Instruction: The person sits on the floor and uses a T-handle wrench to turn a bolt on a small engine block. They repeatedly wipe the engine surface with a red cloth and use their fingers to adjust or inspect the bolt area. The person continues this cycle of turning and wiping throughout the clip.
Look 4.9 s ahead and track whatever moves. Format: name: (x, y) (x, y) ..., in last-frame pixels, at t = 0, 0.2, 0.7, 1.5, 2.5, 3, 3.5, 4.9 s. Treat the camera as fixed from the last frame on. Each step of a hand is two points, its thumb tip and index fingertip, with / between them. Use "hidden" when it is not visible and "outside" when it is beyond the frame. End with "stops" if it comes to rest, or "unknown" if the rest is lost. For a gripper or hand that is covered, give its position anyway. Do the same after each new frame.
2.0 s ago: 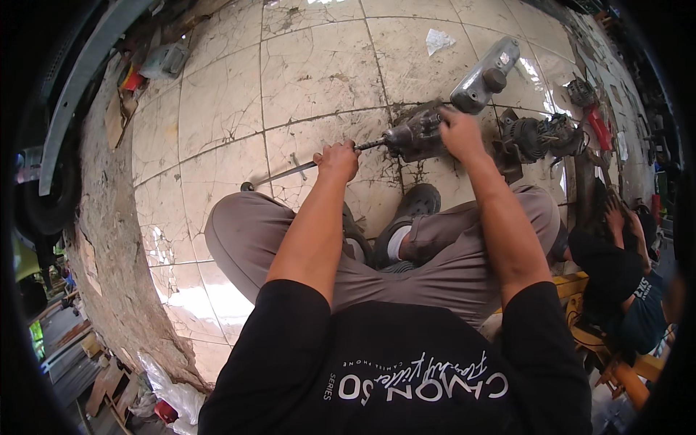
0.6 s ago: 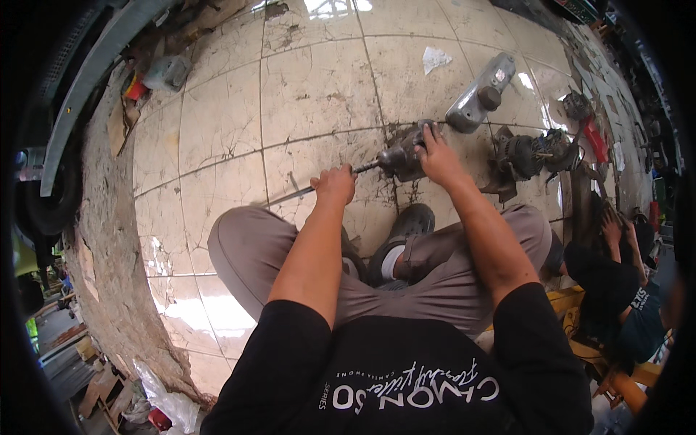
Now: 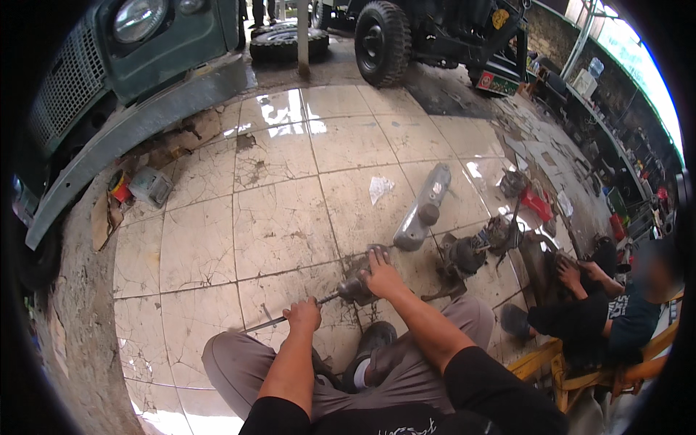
metal gearbox cover with long shift lever: (351, 289) (350, 289) (352, 288) (351, 287) (350, 287) (347, 288) (353, 277) (366, 276)
red and grey sandpaper piece: (375, 253) (375, 255) (380, 256) (379, 256) (370, 263) (356, 264) (342, 284) (349, 280)
left hand: (318, 307)/(311, 305) (318, 306)/(312, 304) (319, 304)/(312, 301) (319, 303)/(311, 301) (319, 304)/(311, 301) (316, 306)/(305, 301) (306, 311)/(293, 307) (313, 306)/(299, 311)
right hand: (359, 275)/(369, 254) (360, 277)/(362, 255) (377, 276)/(371, 257) (379, 269)/(376, 255) (367, 279)/(366, 268) (356, 277)/(351, 267) (346, 298)/(339, 281) (356, 302)/(351, 274)

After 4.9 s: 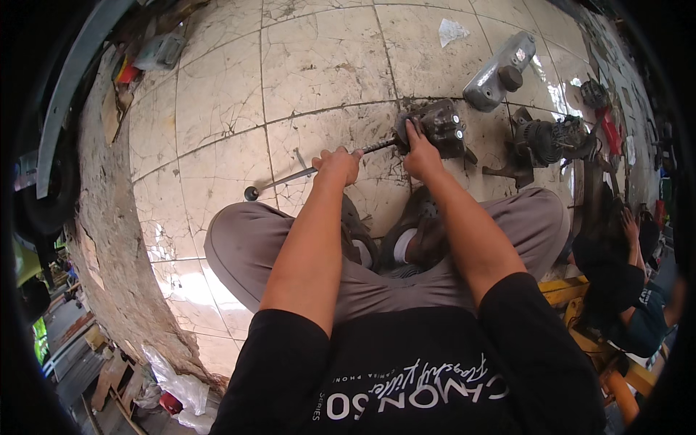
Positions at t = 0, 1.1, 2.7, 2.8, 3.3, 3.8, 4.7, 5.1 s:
red and grey sandpaper piece: (407, 127) (404, 122) (380, 117) (396, 110) (407, 126) (409, 129) (406, 122) (403, 124)
right hand: (411, 156)/(410, 121) (405, 149)/(408, 111) (391, 140)/(391, 121) (401, 136)/(402, 121) (415, 156)/(405, 124) (409, 167)/(403, 128) (411, 156)/(400, 118) (409, 159)/(399, 118)

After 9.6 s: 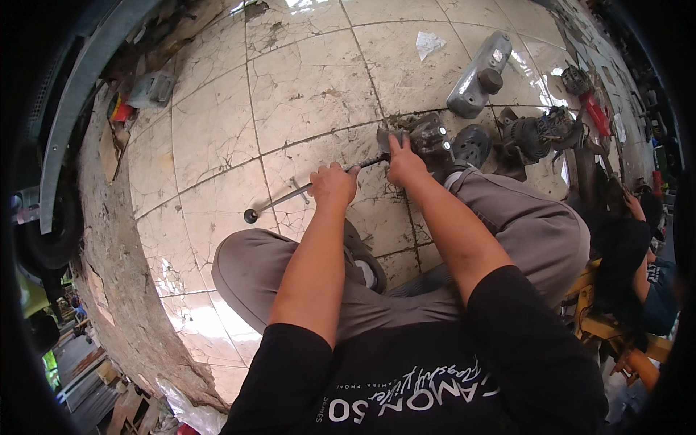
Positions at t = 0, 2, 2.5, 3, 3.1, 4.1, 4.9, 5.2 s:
metal gearbox cover with long shift lever: (419, 139) (401, 151) (402, 143) (399, 153) (401, 154) (409, 143) (395, 153) (399, 151)
red and grey sandpaper piece: (390, 139) (465, 74) (437, 68) (459, 64) (460, 64) (449, 71) (454, 96) (441, 135)
left hand: (356, 168)/(333, 172) (357, 170)/(335, 164) (397, 150)/(375, 149) (386, 145)/(372, 151) (389, 147)/(373, 151) (420, 147)/(379, 142) (351, 169)/(337, 171) (360, 170)/(343, 169)
right hand: (394, 172)/(392, 137) (482, 84)/(476, 69) (462, 73)/(451, 54) (496, 77)/(483, 74) (497, 75)/(484, 74) (487, 77)/(475, 77) (471, 105)/(456, 87) (462, 145)/(448, 135)

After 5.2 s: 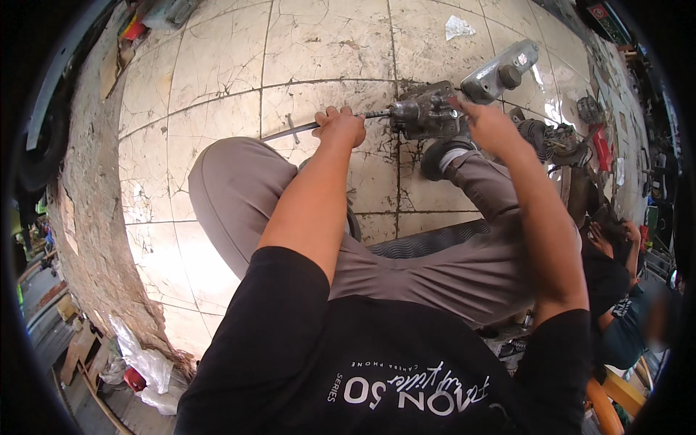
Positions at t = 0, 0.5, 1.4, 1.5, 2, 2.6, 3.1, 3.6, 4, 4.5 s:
red and grey sandpaper piece: (454, 104) (434, 108) (434, 111) (432, 110) (382, 130) (428, 142) (431, 133) (458, 95) (455, 90) (453, 108)
right hand: (472, 119)/(460, 107) (437, 132)/(432, 114) (431, 136)/(432, 116) (430, 133)/(432, 115) (393, 140)/(390, 125) (438, 133)/(444, 130) (441, 127)/(448, 121) (455, 97)/(461, 88) (451, 97)/(456, 88) (450, 119)/(454, 107)

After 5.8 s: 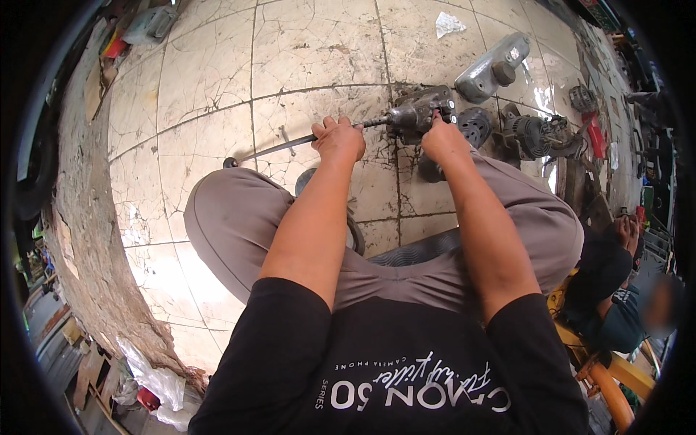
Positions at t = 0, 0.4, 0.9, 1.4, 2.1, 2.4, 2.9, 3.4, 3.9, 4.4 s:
red and grey sandpaper piece: (437, 115) (440, 113) (440, 118) (440, 118) (440, 122) (439, 123) (441, 119) (436, 135) (439, 121) (439, 122)
right hand: (431, 132)/(437, 122) (441, 124)/(438, 121) (441, 129)/(441, 115) (436, 132)/(438, 115) (436, 135)/(434, 121) (435, 136)/(429, 125) (437, 129)/(430, 131) (434, 144)/(427, 145) (434, 135)/(428, 129) (435, 131)/(427, 128)

